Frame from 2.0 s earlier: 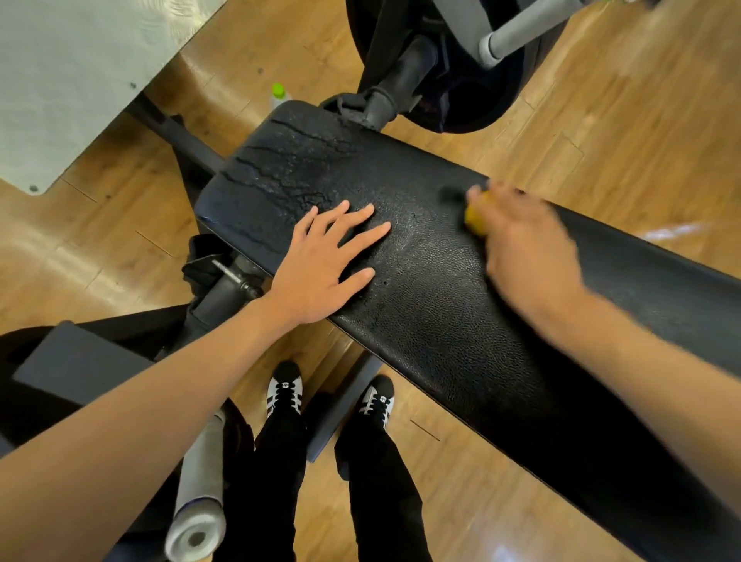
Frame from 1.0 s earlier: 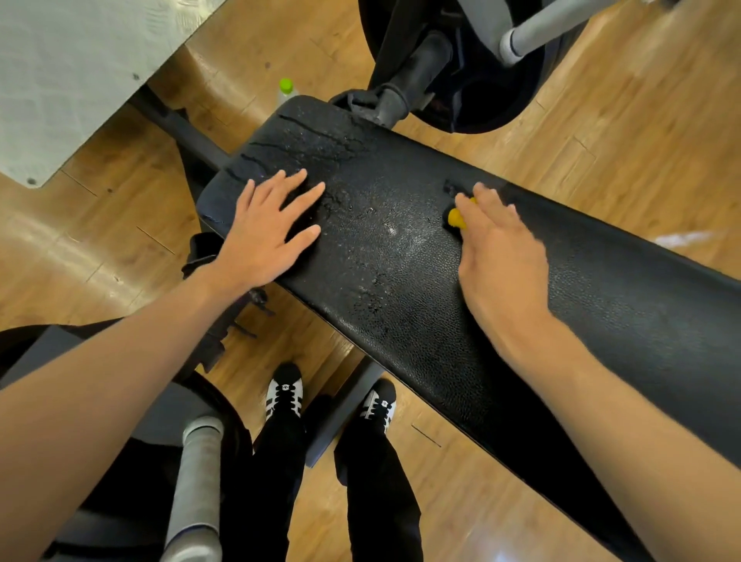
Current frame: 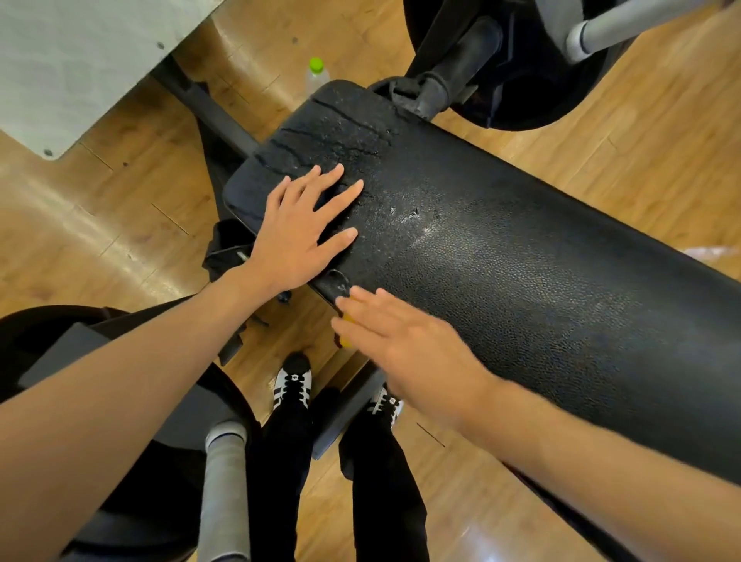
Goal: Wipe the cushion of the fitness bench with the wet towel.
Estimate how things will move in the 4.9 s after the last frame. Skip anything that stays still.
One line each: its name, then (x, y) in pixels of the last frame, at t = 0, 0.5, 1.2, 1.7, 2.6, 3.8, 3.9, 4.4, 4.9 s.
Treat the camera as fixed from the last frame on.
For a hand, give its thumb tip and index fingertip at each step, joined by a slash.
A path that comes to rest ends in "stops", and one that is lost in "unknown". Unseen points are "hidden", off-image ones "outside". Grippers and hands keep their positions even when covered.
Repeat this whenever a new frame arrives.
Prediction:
small yellow and black wiping towel: (345, 324) (348, 270) (336, 334) (399, 339) (607, 219) (688, 242) (610, 209) (511, 160) (474, 145)
left hand: (352, 224)/(355, 182) (348, 223)/(355, 182) (347, 223)/(353, 183) (348, 221)/(354, 182) (374, 223)/(369, 189) (404, 229)/(391, 183) stops
right hand: (390, 350)/(347, 322) (373, 308)/(346, 283) (367, 377)/(338, 366) (444, 362)/(395, 332) (637, 240)/(600, 213) (696, 247)/(662, 240) (613, 215)/(598, 209) (518, 158)/(501, 163) (477, 143)/(481, 157)

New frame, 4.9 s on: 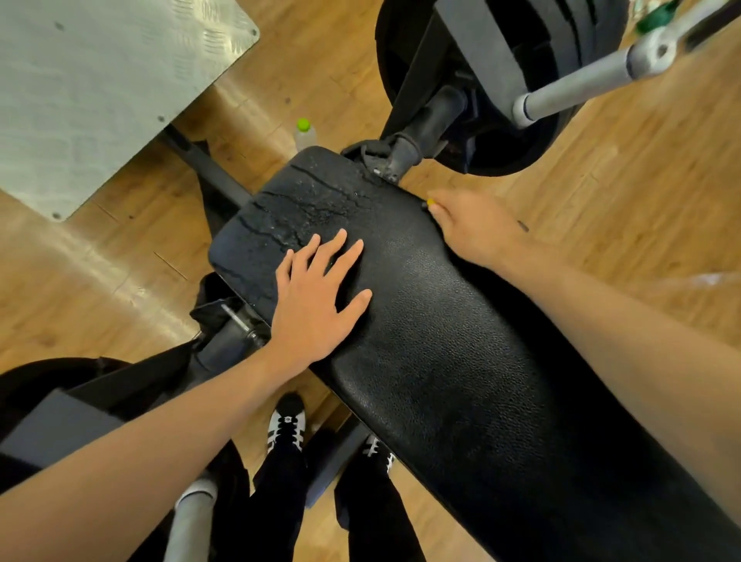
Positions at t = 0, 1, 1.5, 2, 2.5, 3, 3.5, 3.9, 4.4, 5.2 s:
small yellow and black wiping towel: (431, 204) (418, 194) (608, 300) (495, 538) (302, 366) (385, 461) (445, 530) (432, 505) (416, 476) (379, 246)
left hand: (364, 288)/(356, 242) (364, 285)/(355, 239) (363, 284)/(354, 238) (347, 293)/(340, 234) (338, 295)/(340, 247) (338, 295)/(340, 247) (337, 294)/(341, 249) stops
right hand: (432, 204)/(439, 214) (431, 194)/(427, 198) (629, 316)/(602, 283) outside/(468, 525) (312, 404)/(308, 381) (424, 534)/(406, 457) outside/(467, 532) (332, 418)/(311, 363) (455, 517)/(423, 447) (398, 265)/(383, 222)

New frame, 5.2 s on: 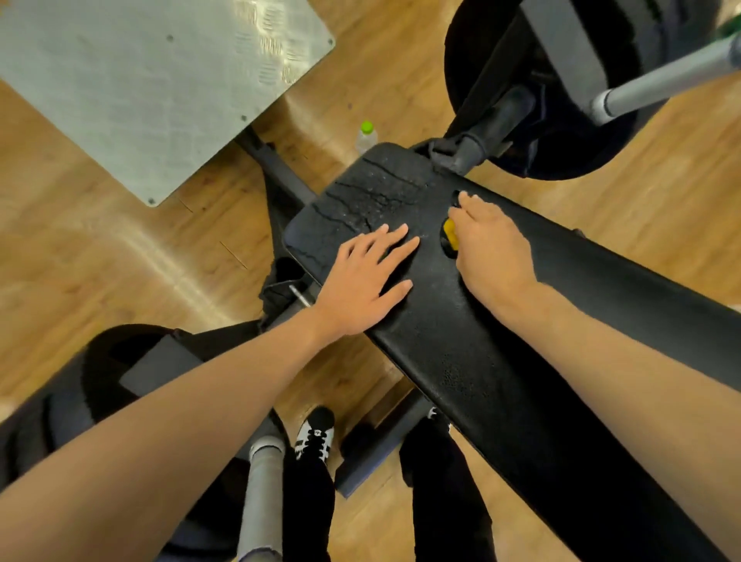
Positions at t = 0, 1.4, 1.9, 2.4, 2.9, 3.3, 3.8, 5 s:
small yellow and black wiping towel: (452, 233) (486, 212) (445, 206) (410, 200) (378, 195) (398, 219) (379, 212) (375, 225)
left hand: (410, 278)/(412, 239) (397, 265)/(389, 234) (397, 266)/(389, 235) (398, 265)/(389, 235) (396, 266)/(387, 237) (396, 263)/(386, 237) (392, 263)/(381, 238) (448, 331)/(442, 280)
right hand: (470, 252)/(456, 210) (498, 227)/(482, 203) (366, 161)/(364, 161) (426, 213)/(405, 196) (392, 208)/(377, 189) (418, 234)/(395, 217) (395, 223)/(377, 205) (397, 236)/(372, 226)

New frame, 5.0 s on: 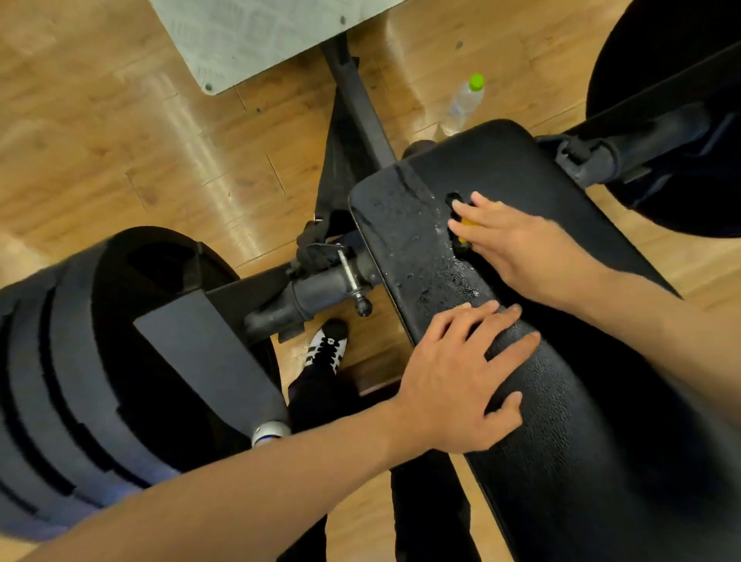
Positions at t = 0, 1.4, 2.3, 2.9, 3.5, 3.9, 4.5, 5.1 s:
small yellow and black wiping towel: (463, 227) (514, 322) (495, 328) (425, 284) (338, 208) (414, 330) (395, 260) (356, 221)
left hand: (509, 391)/(524, 330) (279, 353)/(268, 307) (282, 353)/(270, 302) (275, 351)/(268, 309) (279, 348)/(269, 309) (282, 350)/(272, 304) stops
right hand: (484, 250)/(460, 226) (522, 364)/(507, 319) (508, 373)/(488, 331) (439, 315)/(424, 285) (345, 213)/(340, 201) (448, 397)/(414, 371) (401, 279)/(400, 245) (368, 234)/(362, 210)

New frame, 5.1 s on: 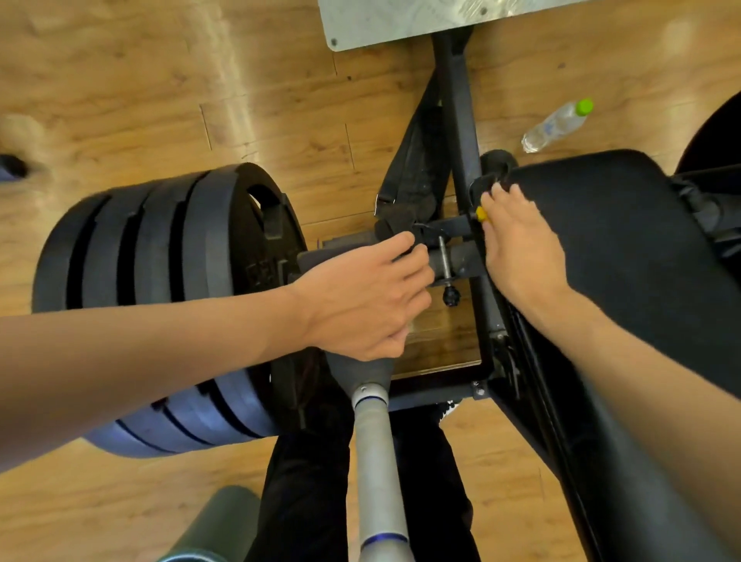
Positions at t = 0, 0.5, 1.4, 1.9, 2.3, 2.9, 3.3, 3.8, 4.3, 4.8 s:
small yellow and black wiping towel: (483, 211) (456, 198) (496, 304) (450, 199) (535, 151) (477, 170) (528, 159) (588, 145) (498, 163) (472, 171)
left hand: (411, 320)/(398, 273) (415, 324)/(397, 276) (410, 324)/(394, 275) (414, 323)/(389, 274) (407, 319)/(385, 273) stops
right hand: (493, 227)/(490, 202) (464, 242)/(465, 231) (503, 352)/(505, 338) (461, 204)/(458, 182) (545, 143)/(553, 150) (480, 164)/(477, 177) (562, 146)/(563, 154) (597, 145)/(595, 155) (491, 168)/(484, 175) (468, 167)/(462, 174)

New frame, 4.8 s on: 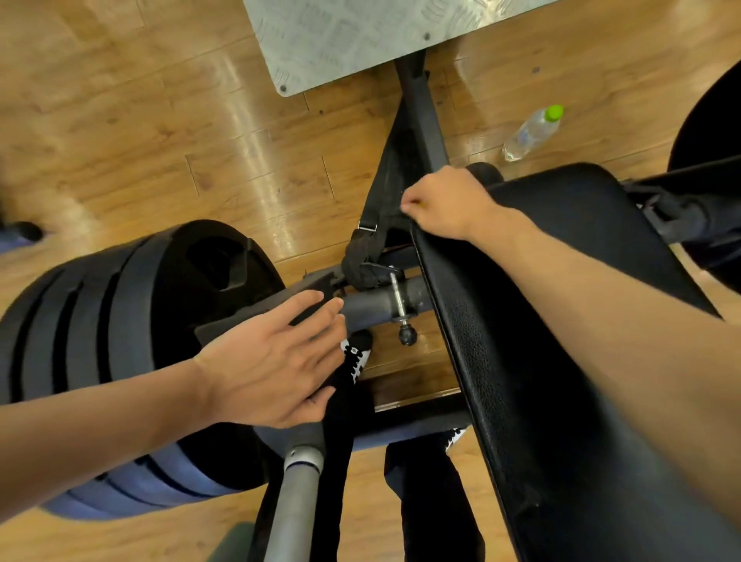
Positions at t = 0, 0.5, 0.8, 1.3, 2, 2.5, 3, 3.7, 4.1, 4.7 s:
small yellow and black wiping towel: (409, 207) (530, 163) (407, 206) (606, 164) outside (645, 208) outside (648, 220) outside outside
left hand: (326, 376)/(312, 327) (328, 371)/(311, 322) (328, 376)/(312, 329) (324, 379)/(309, 332) (335, 381)/(315, 335) (410, 383)/(388, 338) (619, 388)/(629, 331) (607, 387)/(624, 327) (612, 388)/(618, 329) outside
right hand: (402, 204)/(401, 210) (522, 166)/(528, 165) (399, 205)/(402, 212) (606, 168)/(605, 177) outside (659, 217)/(645, 208) outside (660, 230)/(641, 217) outside outside

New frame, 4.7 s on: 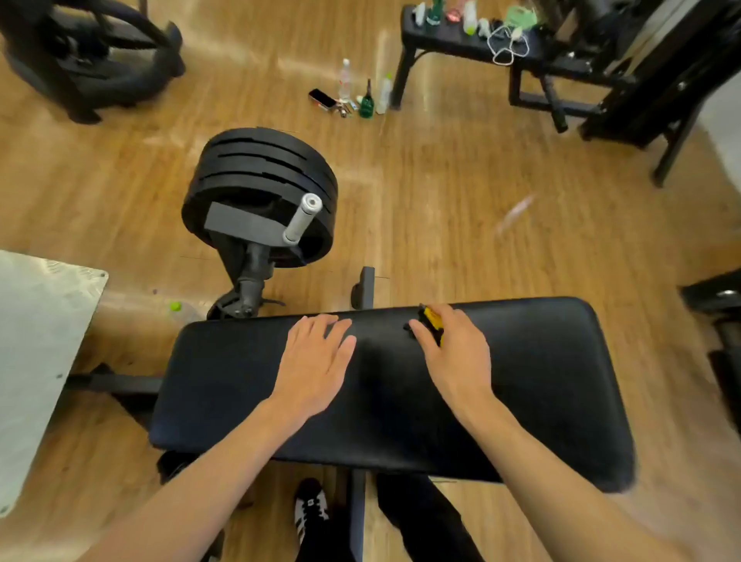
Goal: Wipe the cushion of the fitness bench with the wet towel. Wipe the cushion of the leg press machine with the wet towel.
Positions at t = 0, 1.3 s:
small yellow and black wiping towel: (430, 321) outside
left hand: (348, 331)/(348, 325) outside
right hand: (414, 319)/(425, 306) outside

